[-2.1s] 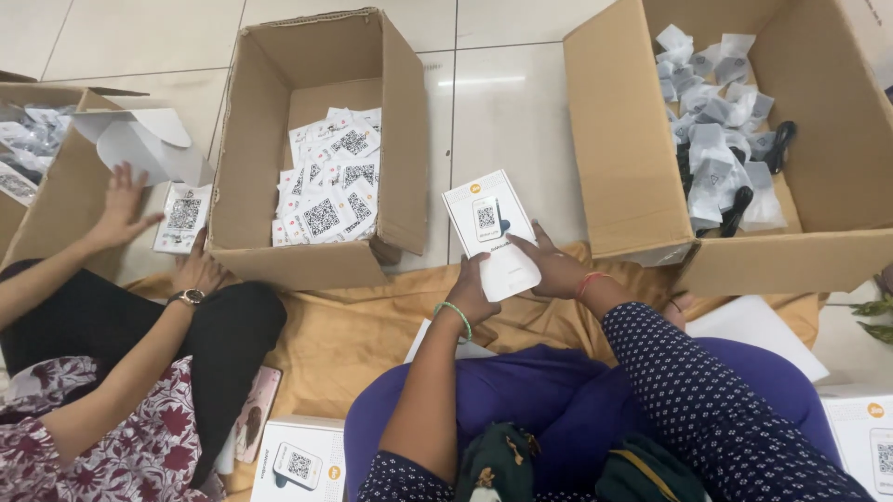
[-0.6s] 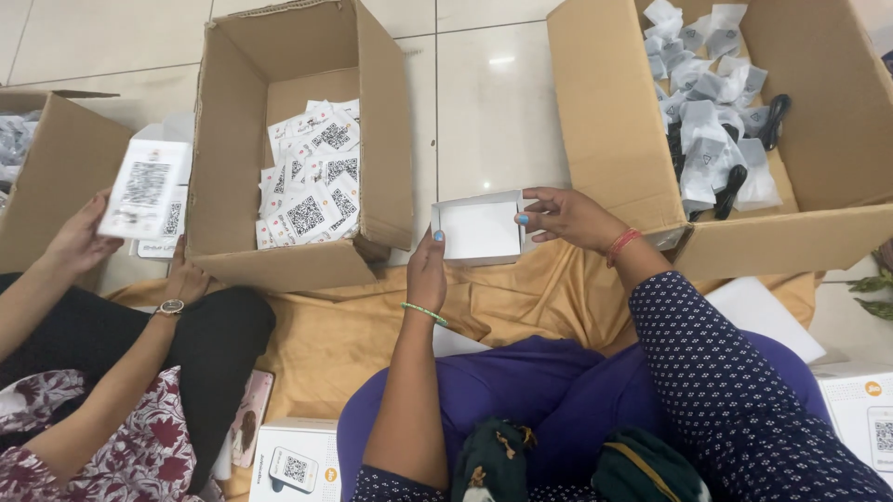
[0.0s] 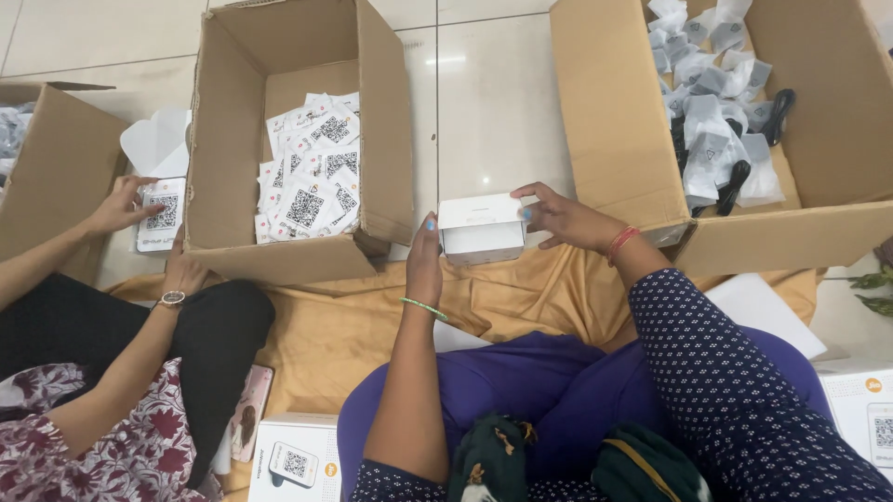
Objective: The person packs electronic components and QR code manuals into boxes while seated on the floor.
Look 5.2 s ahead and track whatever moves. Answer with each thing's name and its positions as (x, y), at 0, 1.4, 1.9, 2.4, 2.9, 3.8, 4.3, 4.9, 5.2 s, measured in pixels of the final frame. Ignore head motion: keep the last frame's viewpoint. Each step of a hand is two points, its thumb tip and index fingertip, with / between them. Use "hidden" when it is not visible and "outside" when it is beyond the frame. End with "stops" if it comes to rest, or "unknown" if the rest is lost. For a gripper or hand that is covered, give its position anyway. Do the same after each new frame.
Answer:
white product box with QR picture: (481, 229) (503, 185) outside outside (882, 430) stops
white product box with QR picture: (296, 460) (296, 460) (296, 460) (296, 460) (296, 460) (238, 426) (428, 246) (489, 234) (478, 251)
left hand: (429, 228)/(434, 213) (485, 231)/(448, 202) outside/(863, 280) (887, 356)/(849, 328) (397, 292)/(373, 267) (274, 445)/(212, 467) (406, 273)/(378, 243) (436, 258)/(435, 209) (427, 244)/(381, 209)
right hand: (520, 233)/(515, 198) (529, 187)/(529, 160) outside outside (499, 337)/(477, 261) (267, 426)/(255, 370) (494, 261)/(478, 257) (550, 193)/(556, 182) (534, 226)/(519, 218)

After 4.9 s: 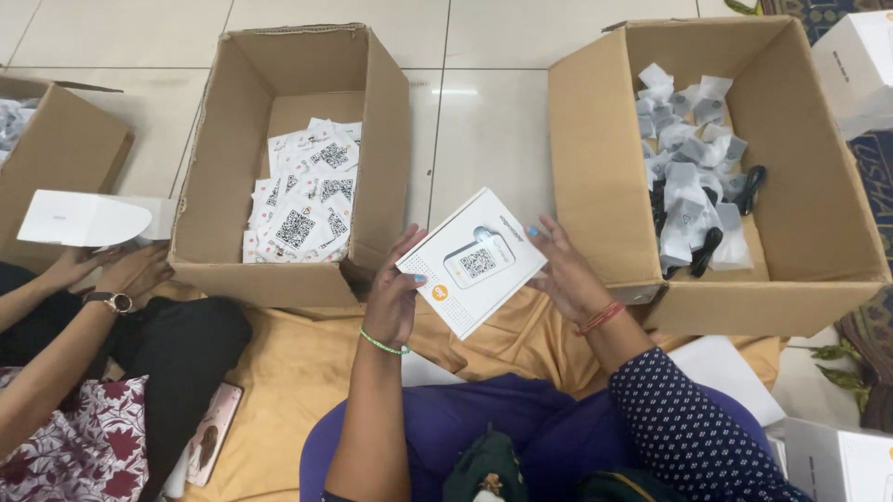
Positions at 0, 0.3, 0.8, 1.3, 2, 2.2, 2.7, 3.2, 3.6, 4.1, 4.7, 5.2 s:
white product box with QR picture: (472, 262) (461, 280) (486, 254) (487, 259) (491, 263) (495, 267) (499, 258) (486, 256) (481, 250) (482, 247) (474, 246) (463, 256)
left hand: (418, 282)/(421, 234) (410, 268)/(367, 230) (483, 303)/(487, 256) (465, 295)/(480, 253) (467, 285)/(483, 259) (484, 275)/(485, 254) (476, 283)/(477, 244) stops
right hand: (533, 229)/(538, 218) (515, 258)/(501, 250) (512, 251)/(511, 264) (510, 269)/(509, 286) (503, 291)/(501, 279) (513, 316)/(499, 301) (510, 293)/(495, 259) (480, 278)/(481, 262) (483, 271)/(490, 254) (475, 263)/(482, 247) (480, 270)/(485, 258) (517, 293)/(495, 259)

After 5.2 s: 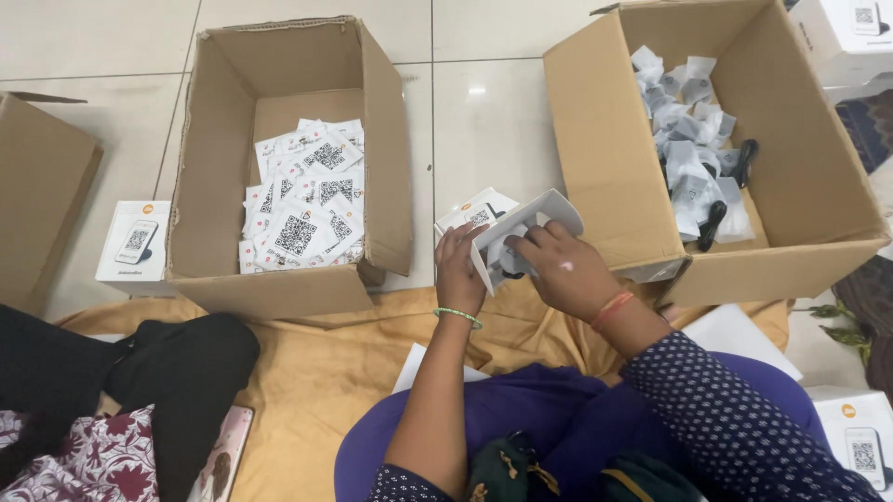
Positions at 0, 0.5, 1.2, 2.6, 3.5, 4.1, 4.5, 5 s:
white product box with QR picture: (491, 234) (522, 244) (608, 240) (608, 240) (524, 270) (563, 269) (564, 259) (552, 256)
wrapped charger with black cable: (513, 255) (557, 219) (518, 237) hidden hidden hidden hidden hidden
left hand: (484, 262)/(484, 227) (476, 279)/(492, 258) (485, 230)/(496, 220) (493, 246)/(484, 228) (498, 302)/(450, 261) (525, 337)/(500, 250) (513, 297)/(492, 250) (478, 267)/(470, 257)
right hand: (534, 274)/(510, 240) (564, 235)/(565, 200) (531, 227)/(526, 203) (584, 187)/(594, 157) (539, 303)/(529, 230) (549, 217)/(540, 227) (569, 209)/(568, 203) (520, 301)/(495, 271)

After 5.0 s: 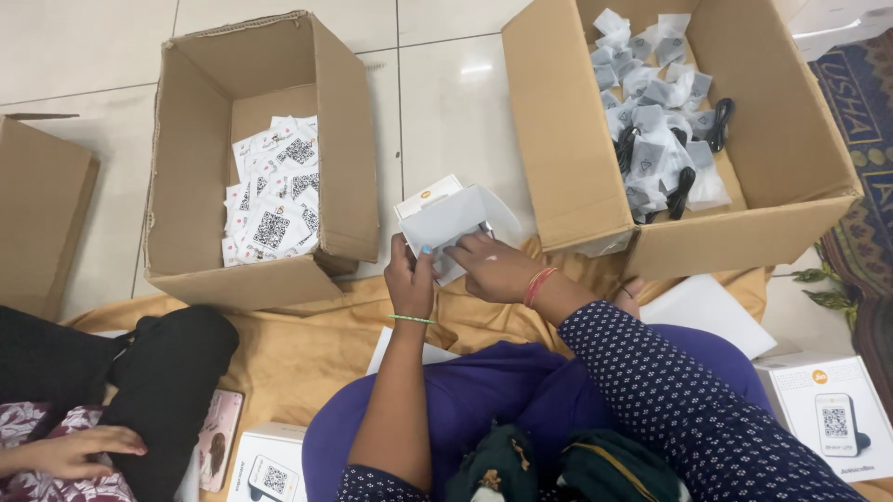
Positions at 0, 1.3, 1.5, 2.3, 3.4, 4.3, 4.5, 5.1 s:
white product box with QR picture: (449, 227) (458, 220) (460, 219) (464, 218) (460, 228) (471, 228) stops
left hand: (427, 247)/(420, 237) (428, 251)/(430, 241) (425, 249)/(428, 242) (435, 249)/(433, 241) (463, 303)/(458, 263) (428, 241)/(427, 229) (432, 239)/(433, 228) (433, 242)/(433, 236)
right hand: (472, 277)/(447, 249) (464, 251)/(461, 246) (459, 250)/(454, 240) (449, 265)/(448, 261) (516, 250)/(502, 252) (513, 196)/(509, 209) (515, 207)/(510, 206) (521, 217)/(511, 203)

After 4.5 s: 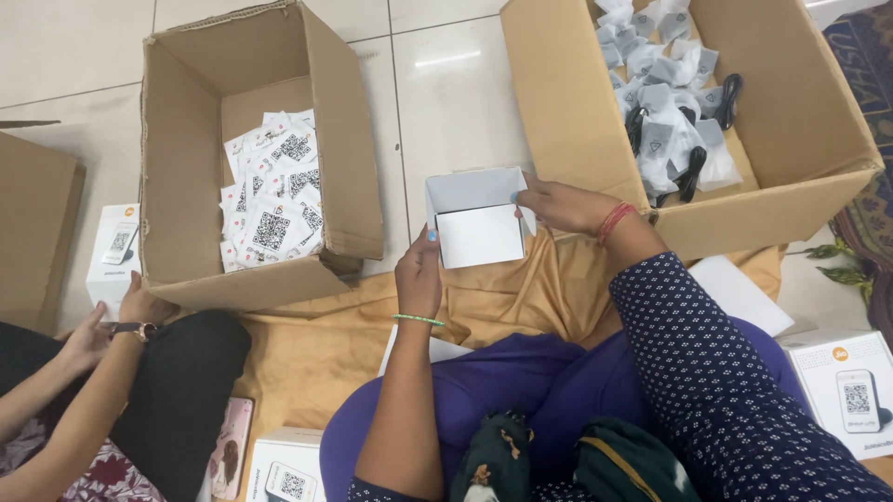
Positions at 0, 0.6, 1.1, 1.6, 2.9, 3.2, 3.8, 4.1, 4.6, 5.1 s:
white product box with QR picture: (477, 223) (479, 223) (477, 223) (479, 228) (466, 232) (455, 218) (599, 171) outside outside (862, 396)
left hand: (433, 233)/(434, 221) (434, 235)/(433, 229) (440, 248)/(432, 229) (440, 246)/(434, 229) (450, 245)/(436, 244) (429, 238)/(417, 228) (589, 258)/(540, 205) outside/(856, 286) (876, 336)/(858, 328) (496, 294)/(498, 267)
right hand: (518, 196)/(512, 195) (525, 207)/(513, 193) (519, 217)/(509, 187) (520, 228)/(513, 193) (492, 251)/(507, 224) (480, 238)/(495, 209) (657, 195)/(672, 134) outside outside (595, 328)/(596, 253)

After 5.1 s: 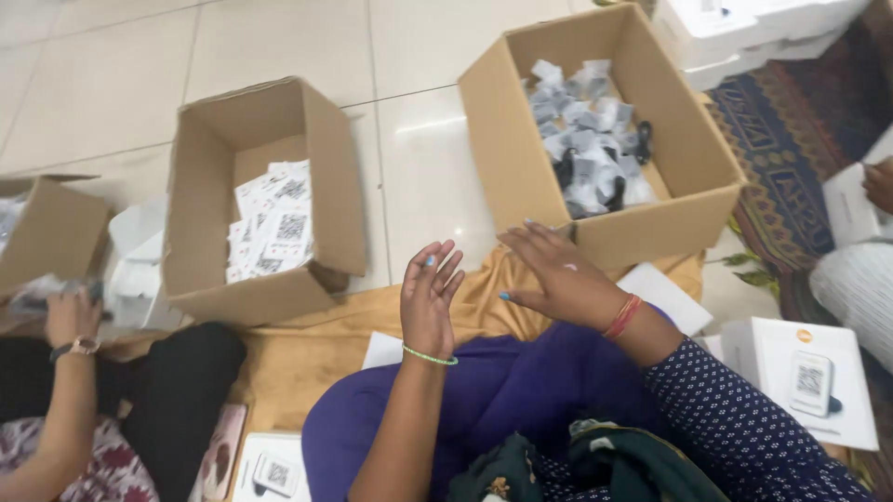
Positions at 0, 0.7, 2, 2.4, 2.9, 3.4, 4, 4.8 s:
white product box with QR picture: (272, 470) (298, 454) (441, 212) (428, 244) (430, 244) (417, 240) stops
left hand: (431, 263)/(436, 246) (285, 477)/(280, 475) (390, 236)/(331, 224) (409, 259)/(394, 235) (411, 259)/(418, 238) (422, 270)/(417, 237) (410, 249)/(409, 236) (414, 270)/(395, 229)
right hand: (507, 291)/(506, 232) (272, 447)/(264, 400) (472, 195)/(473, 193) (440, 252)/(448, 265) (451, 236)/(448, 251) (442, 218)/(432, 245) (444, 306)/(432, 267) (443, 274)/(417, 246)

